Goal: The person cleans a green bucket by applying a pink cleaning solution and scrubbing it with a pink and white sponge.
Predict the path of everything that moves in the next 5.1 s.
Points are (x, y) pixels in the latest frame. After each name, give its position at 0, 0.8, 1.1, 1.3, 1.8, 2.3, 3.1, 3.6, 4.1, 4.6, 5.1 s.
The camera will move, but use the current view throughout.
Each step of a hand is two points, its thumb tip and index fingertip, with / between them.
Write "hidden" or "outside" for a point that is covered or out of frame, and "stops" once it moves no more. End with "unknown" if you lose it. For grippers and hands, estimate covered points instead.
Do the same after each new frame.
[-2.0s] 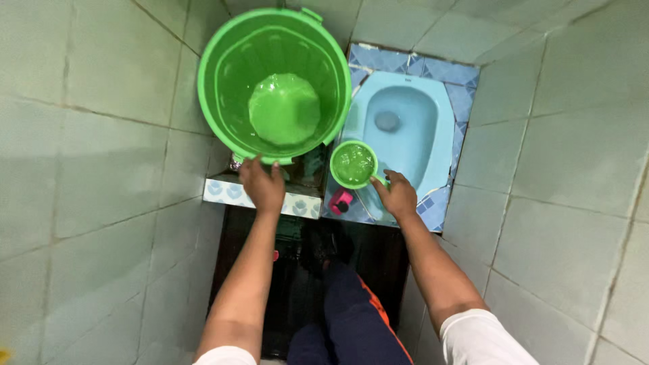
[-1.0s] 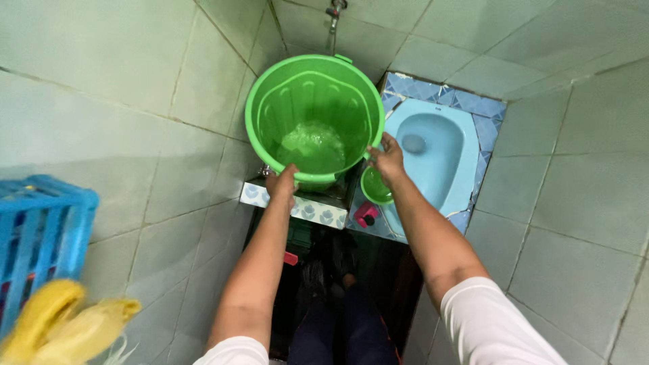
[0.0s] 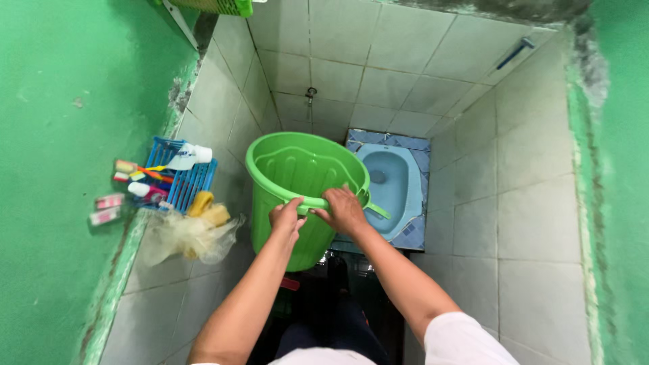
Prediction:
green plastic bucket: (302, 198) (313, 180) (330, 144) (344, 122) (361, 84) (393, 131) (366, 285) (351, 314) (330, 327) (346, 323) (351, 308)
left hand: (300, 197)/(297, 200) (335, 222)/(330, 206) (381, 238)/(375, 214) (379, 236)/(372, 214) (346, 240)/(340, 219) (305, 234)/(301, 215) (331, 308)/(349, 280) (340, 344)/(342, 326) (308, 329)/(306, 312) (310, 325)/(310, 309) (320, 316)/(319, 299)
right hand: (313, 212)/(324, 197) (392, 171)/(398, 179) (434, 149)/(427, 158) (453, 146)/(442, 146) (479, 148)/(463, 139) (480, 176)/(471, 176) (369, 304)/(382, 299) (376, 338)/(383, 314) (354, 331)/(366, 307) (348, 325)/(360, 305) (342, 301)/(355, 286)

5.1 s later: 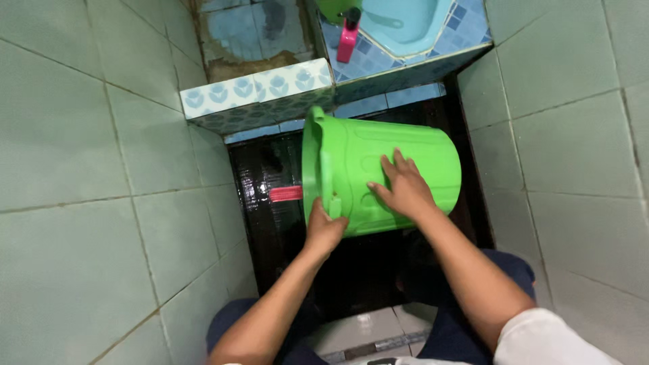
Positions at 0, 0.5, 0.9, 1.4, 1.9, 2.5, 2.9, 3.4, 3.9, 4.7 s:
green plastic bucket: (377, 175) (378, 178) (374, 181) (378, 181) (377, 197) (377, 197) (377, 197) (377, 197) (371, 182) (370, 168)
green water dipper: (337, 8) (337, 8) (337, 8) (337, 8) (337, 8) (337, 8) (414, 17) (503, 21) (528, 192) (510, 286)
left hand: (345, 218)/(335, 193) (352, 212)/(318, 185) (340, 219)/(311, 185) (342, 234)/(317, 190) (376, 186)/(358, 149) (380, 94)/(351, 52) (381, 89)/(349, 50) (370, 114)/(344, 77) (350, 188)/(319, 149) (331, 191)/(302, 164)
right hand: (371, 186)/(384, 156) (372, 197)/(376, 166) (378, 225)/(373, 192) (385, 229)/(380, 194) (413, 143)/(414, 113) (421, 35)/outside (411, 37)/(410, 28) (482, 40)/(479, 28) (495, 130)/(499, 122) (482, 202)/(494, 193)

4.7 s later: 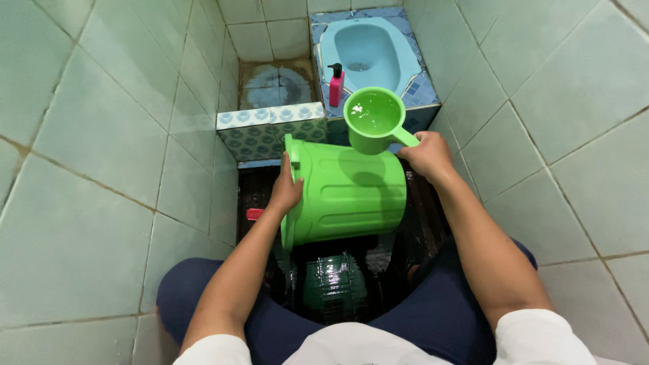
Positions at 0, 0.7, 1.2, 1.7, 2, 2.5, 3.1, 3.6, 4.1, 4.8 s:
green plastic bucket: (343, 193) (342, 194) (342, 194) (339, 196) (341, 194) (341, 191) (341, 189) (335, 184) (329, 177) (329, 177)
green water dipper: (374, 118) (380, 134) (414, 105) (382, 90) (361, 95) (354, 95) (349, 90) (344, 82) stops
pink pump bottle: (336, 87) (336, 87) (336, 87) (336, 87) (336, 87) (336, 87) (336, 87) (336, 87) (336, 87) (280, 103)
left hand: (302, 180)/(282, 152) (303, 179)/(284, 149) (303, 183)/(291, 147) (299, 177)/(293, 154) (304, 185)/(293, 151) (305, 181)/(294, 146) (307, 177)/(296, 145) (298, 147)/(283, 135) (267, 113)/(269, 109) (293, 127)/(295, 123)
right hand: (399, 152)/(409, 151) (405, 155)/(422, 158) (431, 128)/(442, 143) (393, 110)/(403, 117) (373, 114)/(383, 123) (366, 115)/(378, 115) (359, 107)/(371, 107) (324, 117)/(325, 99) (297, 134)/(301, 109) (289, 130)/(298, 105)

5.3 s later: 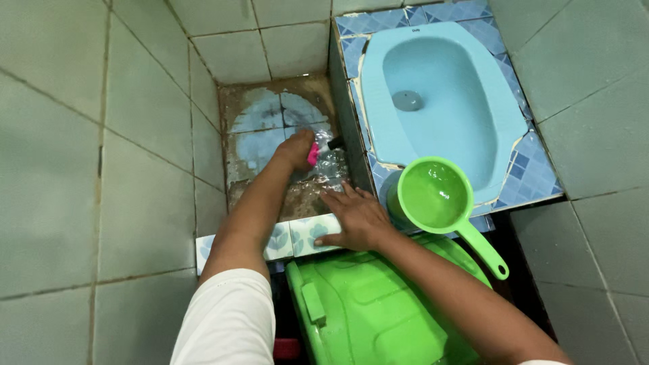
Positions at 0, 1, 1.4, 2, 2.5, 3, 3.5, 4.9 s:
left hand: (310, 164)/(311, 140) (309, 273)/(297, 235) outside outside outside outside outside outside/(345, 354)
right hand: (319, 245)/(324, 192) (334, 257)/(343, 229) outside/(405, 359) outside/(401, 359) (386, 352)/(382, 319) (374, 324)/(378, 298) (382, 346)/(385, 314) (380, 345)/(384, 292)

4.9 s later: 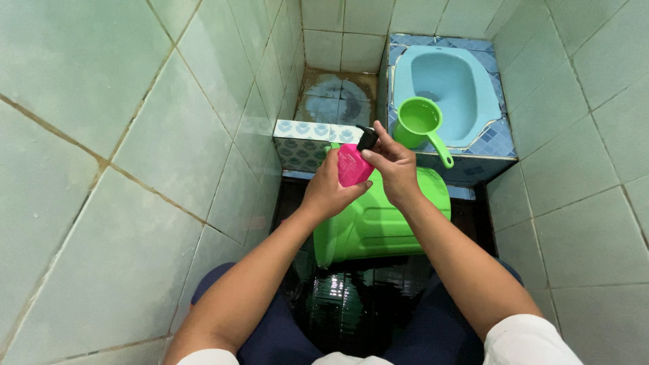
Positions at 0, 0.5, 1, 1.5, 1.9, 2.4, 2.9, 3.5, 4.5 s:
pink pump bottle: (354, 164) (352, 166) (354, 167) (359, 172) (374, 189) (387, 204) (391, 198) (382, 186) (358, 137)
left hand: (369, 185)/(346, 153) (367, 187)/(345, 152) (369, 188)/(346, 154) (375, 194)/(353, 156) (385, 210)/(382, 159) (404, 220)/(395, 153) (406, 217)/(397, 156) (390, 207)/(369, 138) (297, 233)/(298, 231)
right hand: (365, 154)/(374, 123) (366, 158)/(371, 128) (363, 157)/(370, 127) (374, 158)/(376, 132) (390, 171)/(393, 136) (402, 178)/(405, 144) (397, 176)/(408, 143) (383, 177)/(407, 145) (355, 139)/(367, 113)

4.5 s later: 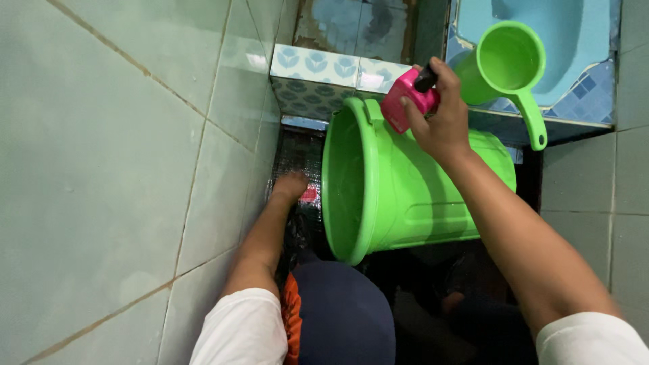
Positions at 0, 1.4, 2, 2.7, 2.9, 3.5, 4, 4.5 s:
pink pump bottle: (410, 99) (414, 81) stops
pink-red scrub brush: (307, 194) (386, 47) (390, 46) (391, 61) (393, 64) (394, 78) stops
left hand: (299, 186)/(301, 183) (391, 41)/(389, 37) (396, 40)/(389, 37) (393, 53)/(389, 50) (392, 54)/(393, 51) (394, 69)/(392, 70) stops
right hand: (403, 100)/(436, 61) (398, 86)/(428, 53) stops

